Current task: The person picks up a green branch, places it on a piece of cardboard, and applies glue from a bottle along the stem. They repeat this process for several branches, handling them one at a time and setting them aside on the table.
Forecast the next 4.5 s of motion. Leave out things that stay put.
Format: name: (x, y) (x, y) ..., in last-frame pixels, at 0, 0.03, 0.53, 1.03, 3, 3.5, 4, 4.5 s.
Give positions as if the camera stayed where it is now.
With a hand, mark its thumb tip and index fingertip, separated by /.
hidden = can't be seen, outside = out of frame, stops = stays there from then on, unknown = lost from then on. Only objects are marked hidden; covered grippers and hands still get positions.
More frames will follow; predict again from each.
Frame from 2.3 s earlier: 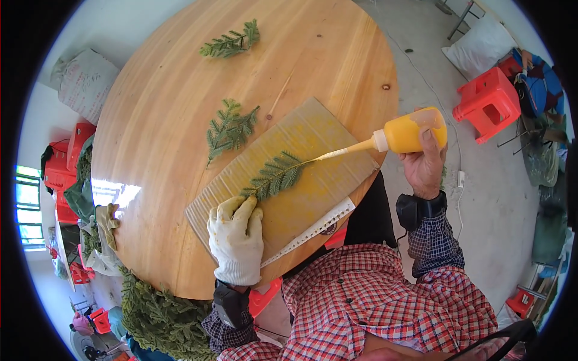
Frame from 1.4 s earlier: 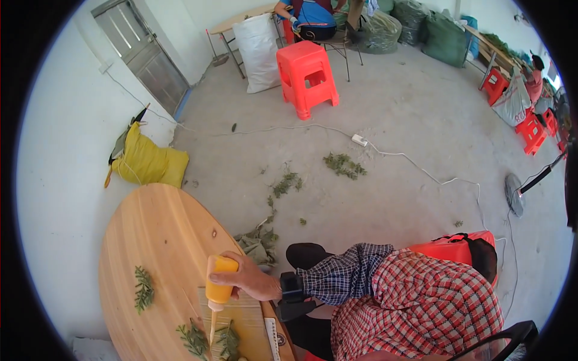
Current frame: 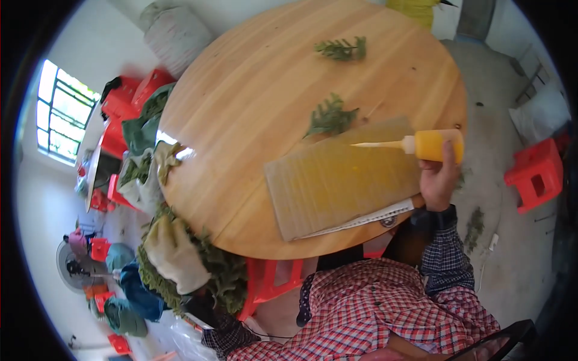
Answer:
yellow glue squeeze bottle: (435, 145) (436, 146) (436, 150) (422, 138) hidden (440, 162) (423, 163) (427, 170)
green fir branch: (325, 121) (325, 121) (325, 121) (325, 121) (345, 174) (354, 172) stops
left hand: (174, 225)/(164, 217) (190, 215)/(182, 206) (308, 127)/(299, 113) (320, 98)/(320, 90) (341, 194)/(337, 183) (349, 190)/(343, 180) stops
right hand: (450, 143)/(444, 138) (451, 143)/(445, 138) (452, 147)/(444, 143) (417, 139)/(427, 127) unknown

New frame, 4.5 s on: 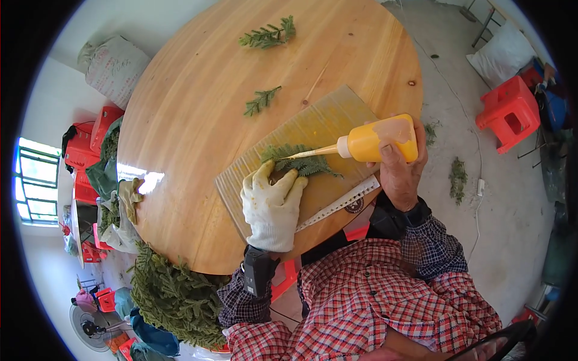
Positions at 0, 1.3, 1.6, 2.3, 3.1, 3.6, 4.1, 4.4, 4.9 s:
yellow glue squeeze bottle: (379, 141) (430, 172) (436, 178) (403, 153) (437, 120) (417, 113) (409, 116) (405, 120) (397, 123)
green fir branch: (300, 161) (298, 160) (297, 160) (299, 161) (236, 172) hidden hidden hidden hidden
small green fir sprig: (261, 100) (261, 100) (261, 100) (261, 100) (261, 100) (261, 100) (261, 100) (262, 96) (256, 88)
left hand: (302, 183)/(292, 174) (299, 182)/(289, 173) (298, 182)/(289, 172) (300, 183)/(290, 174) (223, 193)/(213, 188) (146, 292)/(137, 289) (225, 158)/(221, 149) (252, 114)/(247, 108) (248, 101)/(246, 105)
right hand: (379, 142)/(395, 118) (442, 176)/(445, 147) (446, 183)/(452, 156) (412, 155)/(421, 129) (452, 123)/(441, 111) (430, 114)/(421, 106) (425, 114)/(416, 105) (419, 118)/(414, 108) (400, 122)/(408, 106)

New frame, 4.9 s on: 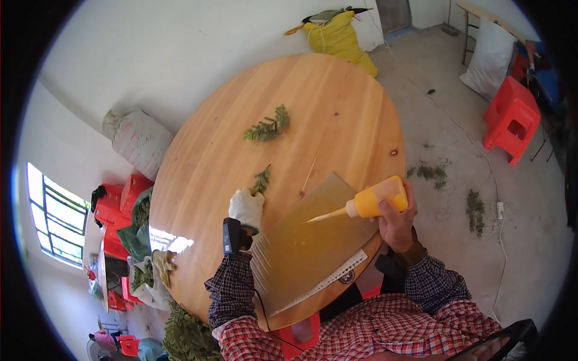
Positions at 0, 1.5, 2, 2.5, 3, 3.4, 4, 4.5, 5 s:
yellow glue squeeze bottle: (378, 199) (379, 202) (380, 203) (391, 198) (362, 219) (375, 223) (403, 234) (421, 237) (435, 235)
green fir branch: (262, 133) (262, 133) (261, 147) (304, 241) (310, 244) stops
left hand: (256, 192)/(256, 194) (251, 150)/(244, 141) (243, 164)/(238, 156) (279, 244)/(275, 229) (288, 250)/(280, 236) (287, 249)/(280, 236) (285, 248)/(277, 235) stops
right hand: (380, 199)/(388, 179) (377, 205)/(390, 182) (379, 207)/(391, 182) (405, 198)/(395, 174) (361, 225)/(376, 191) (374, 229)/(390, 196) (405, 240)/(421, 206) (426, 243)/(437, 210) (444, 243)/(449, 209)

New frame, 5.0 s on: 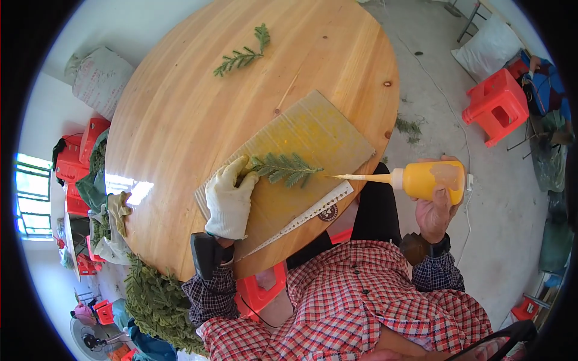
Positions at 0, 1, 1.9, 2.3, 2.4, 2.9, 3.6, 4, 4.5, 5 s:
yellow glue squeeze bottle: (432, 180) (413, 127) (385, 141) (383, 143) (383, 144) (388, 142) (376, 116) (399, 124) (357, 135) (341, 141)
green fir branch: (237, 60) (237, 60) (235, 63) (237, 64) (237, 64) (249, 67) (255, 148) (277, 189) (278, 183) (282, 181)
left hand: (252, 176)/(243, 160) (127, 321)/(120, 321) (218, 77)/(212, 68) (208, 82)/(200, 76) (210, 78)/(198, 71) (230, 83)/(224, 77) (240, 182)/(239, 167) (246, 208)/(251, 194) (242, 194)/(242, 183) (243, 196)/(240, 183)
right hand: (443, 189)/(446, 156) (429, 130)/(418, 113) (400, 142)/(392, 121) (397, 145)/(394, 124) (392, 147)/(392, 128) (405, 144)/(396, 117) (401, 123)/(382, 94) (423, 125)/(400, 98) (379, 137)/(365, 104) (348, 142)/(353, 108)

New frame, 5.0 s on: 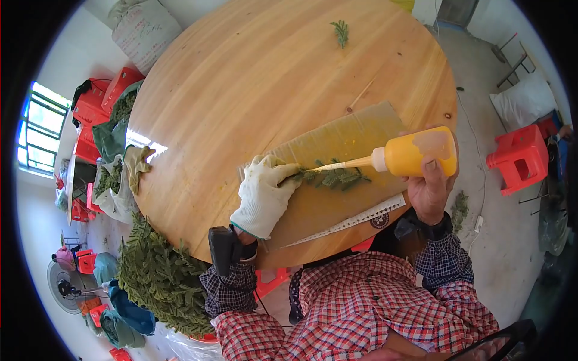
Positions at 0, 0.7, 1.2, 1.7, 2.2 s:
yellow glue squeeze bottle: (417, 154) (424, 163) (443, 174) (453, 185) (463, 188)
green fir branch: (335, 177) (331, 181) (327, 179) (325, 178) (318, 173)
left hand: (293, 181)/(293, 168) (294, 179)/(292, 170) (293, 180)/(291, 171) (290, 180)/(290, 171) (280, 176)/(279, 168)
right hand: (428, 157)/(431, 129) (431, 167)/(439, 139) (451, 177)/(454, 155) (464, 188)/(465, 166) (475, 195)/(471, 170)

